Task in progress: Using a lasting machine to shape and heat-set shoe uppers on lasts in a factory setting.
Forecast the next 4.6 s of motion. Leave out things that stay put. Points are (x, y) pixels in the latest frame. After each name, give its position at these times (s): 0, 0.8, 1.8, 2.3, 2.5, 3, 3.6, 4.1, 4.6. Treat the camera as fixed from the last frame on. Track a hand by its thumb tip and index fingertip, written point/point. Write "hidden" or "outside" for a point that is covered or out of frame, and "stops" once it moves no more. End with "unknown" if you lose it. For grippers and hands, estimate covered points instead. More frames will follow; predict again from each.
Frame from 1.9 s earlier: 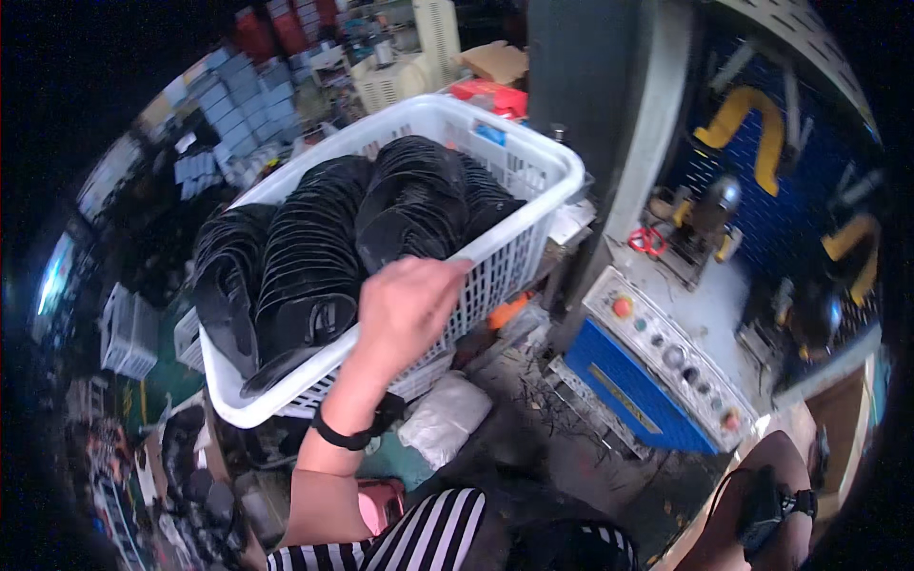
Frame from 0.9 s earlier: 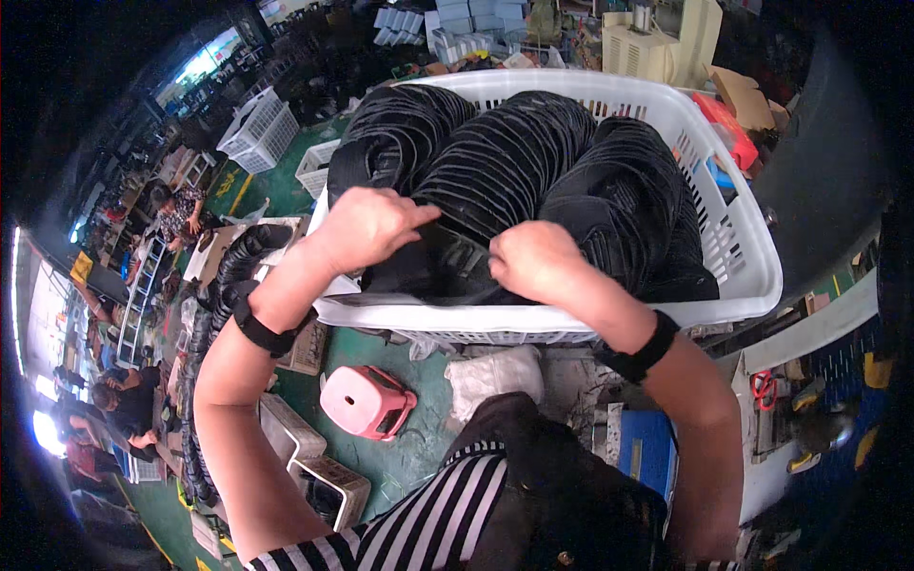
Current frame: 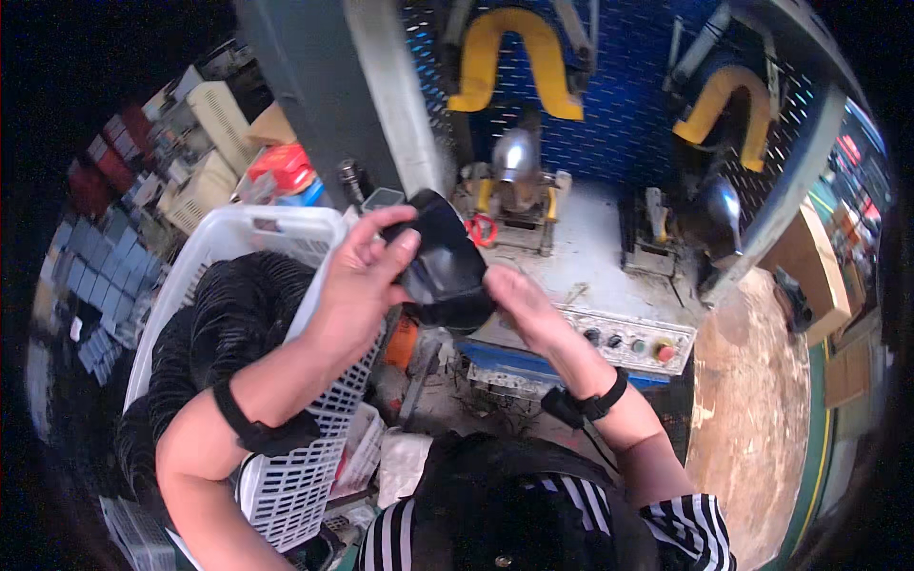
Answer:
black leather shoe upper: (444, 266) (521, 186) (516, 217) (515, 213) (522, 213) (542, 216) (545, 189) (540, 192) (536, 194)
left hand: (413, 236)/(413, 213) (473, 120)/(478, 135) (509, 144)/(525, 144) (505, 168)/(529, 158) (442, 154)/(489, 147) (412, 290)/(443, 297) (417, 313)/(445, 325) (430, 337)/(438, 331) (153, 494)/(147, 487)
right hand: (479, 275)/(467, 271) (551, 145)/(546, 146) (547, 251)/(526, 244) (544, 234)/(523, 242) (549, 236)/(532, 254) (554, 227)/(538, 242) (546, 226)/(537, 234) (488, 231)/(478, 230) (536, 218)/(526, 217)

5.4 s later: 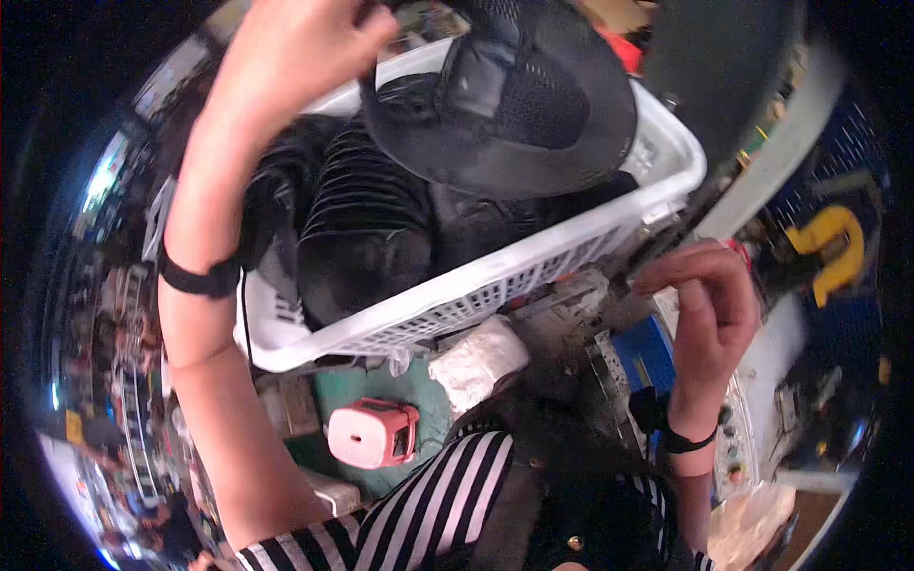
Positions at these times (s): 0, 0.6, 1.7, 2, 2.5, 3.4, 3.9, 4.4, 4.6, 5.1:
black leather shoe upper: (507, 100) (814, 474) hidden hidden (843, 438) (834, 398) (823, 408) stops
left hand: (382, 8)/outside (796, 377)/(809, 381) unknown
right hand: (664, 293)/(665, 252) (750, 415)/(769, 395) (831, 462)/(826, 448) (784, 484)/(784, 465) (787, 439)/(781, 430) (806, 413)/(797, 399) (795, 418)/(789, 412) (693, 457)/(689, 453) (674, 471)/(670, 468) (577, 530)/(575, 530)

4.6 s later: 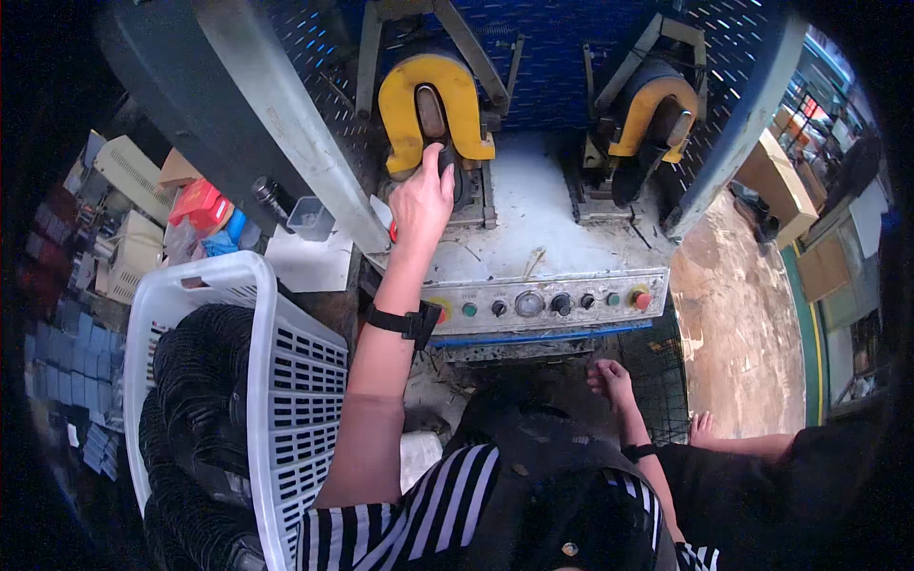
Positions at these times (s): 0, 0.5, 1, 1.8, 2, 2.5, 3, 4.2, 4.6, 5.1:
black leather shoe upper: (444, 160) (444, 160) (422, 144) (647, 388) (662, 390) (728, 401) (735, 409) (765, 404) (760, 438) (731, 457)
left hand: (450, 171)/(437, 149) (455, 176)/(442, 140) (442, 171)/(432, 160) (604, 413)/(618, 411) (629, 422)/(650, 421) (686, 459)/(723, 451) (707, 454)/(736, 441) (735, 425)/(755, 414) (719, 444)/(729, 442) (679, 450)/(684, 449)
right hand: (601, 364)/(596, 365) (622, 448)/(622, 448) (605, 430)/(604, 430) (697, 390)/(670, 364) (684, 413)/(673, 388) (721, 449)/(724, 415) (719, 453)/(726, 423) (746, 450)/(746, 439) (743, 470)/(744, 458) (702, 476)/(717, 474)

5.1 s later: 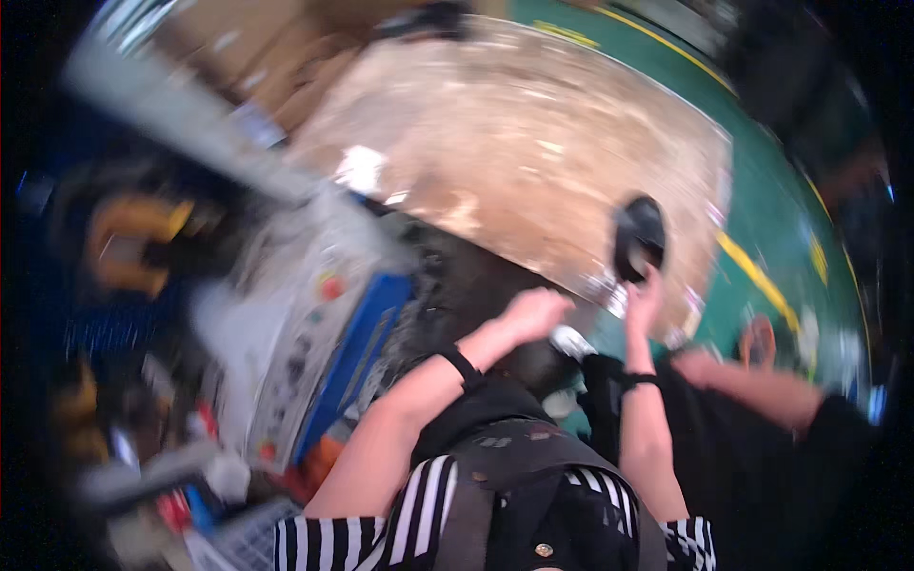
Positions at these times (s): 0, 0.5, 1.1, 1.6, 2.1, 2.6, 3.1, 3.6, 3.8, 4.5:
black leather shoe upper: hidden hidden outside outside hidden (186, 525) (164, 453) (162, 452) (166, 442) (162, 381)
left hand: (557, 316)/(564, 305) (330, 443)/(323, 429) outside outside unknown
right hand: (628, 287)/(642, 267) (602, 234)/(602, 223) (301, 479)/(300, 481) (305, 533)/(304, 535) outside (177, 477)/(176, 470) (128, 396)/(134, 396) (207, 391)/(209, 402) (212, 385)/(217, 392) (194, 364)/(204, 364)

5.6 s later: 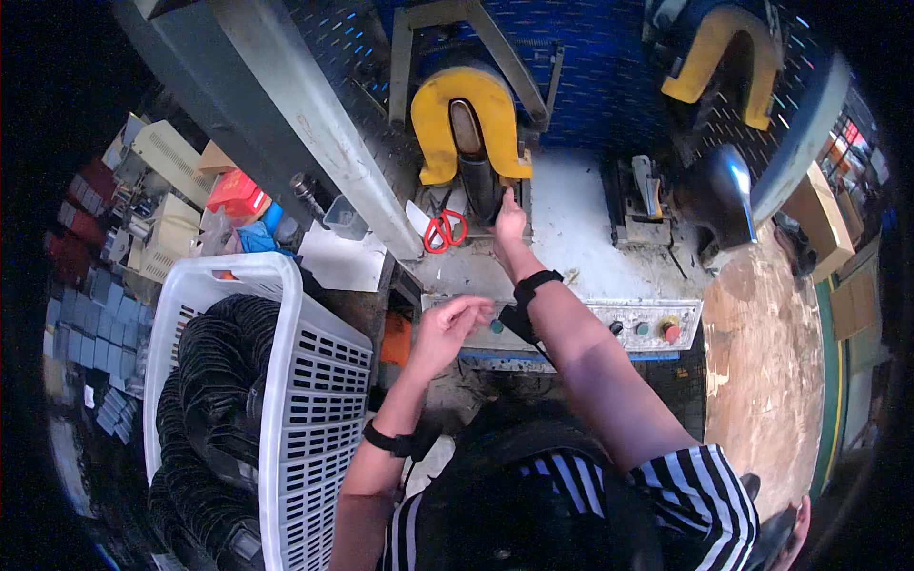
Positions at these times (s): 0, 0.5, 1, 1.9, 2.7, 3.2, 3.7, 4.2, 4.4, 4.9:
black leather shoe upper: hidden hidden hidden (214, 557) (220, 398) (790, 380) (768, 234) (785, 251) (749, 246) (698, 196)
left hand: (473, 309)/(486, 302) (477, 189)/(472, 157) (479, 197)/(470, 165) (187, 557)/(176, 554) (212, 409)/(204, 362) (663, 284)/(666, 300) (696, 146)/(681, 118) (682, 158)/(728, 139) (684, 166)/(737, 151) (657, 237)/(689, 214)
right hand: (502, 193)/(498, 202) (572, 361)/(566, 364) (600, 467)/(603, 462) (505, 383)/(503, 383) (404, 346)/(387, 306) (739, 344)/(726, 310) (728, 181)/(721, 181) (722, 297)/(701, 282) (688, 282)/(670, 270) (687, 243)/(672, 249)

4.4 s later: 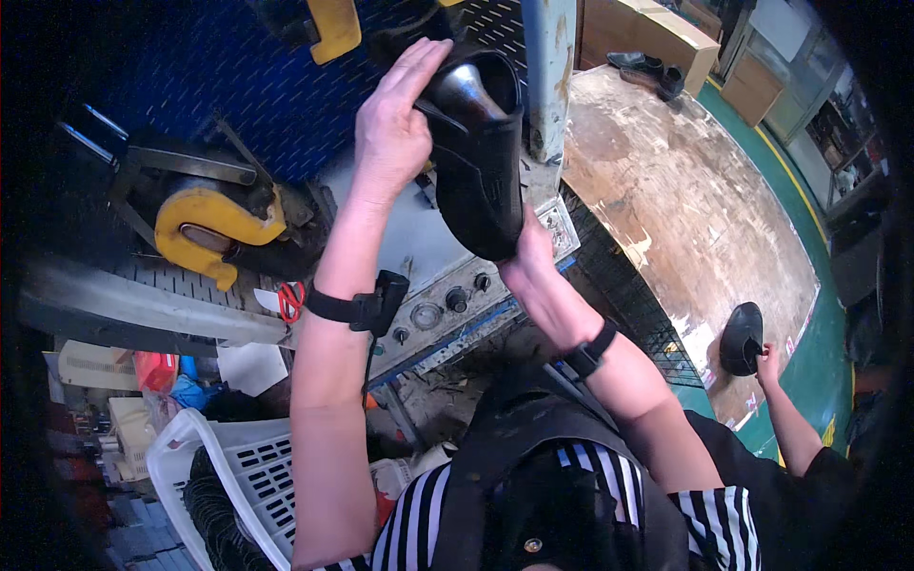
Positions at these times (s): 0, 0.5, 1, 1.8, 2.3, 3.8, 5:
black leather shoe upper: (278, 257) (278, 257) (278, 257) (278, 257) (248, 262) (744, 310) (726, 312)
black leather shoe upper: (474, 160) (468, 115) (432, 108) (443, 127) stops
left hand: (402, 109)/(448, 45) (430, 197)/(443, 151) (403, 295)/(410, 276) (268, 298)/(266, 283) (259, 307)/(248, 311) (701, 337)/(716, 336) (720, 337)/(732, 331)
right hand: (524, 200)/(501, 198) (512, 157)/(506, 170) (479, 131)/(469, 150) (512, 192)/(502, 194) (509, 290)/(503, 291) (761, 347)/(757, 324) (730, 369)/(730, 377)

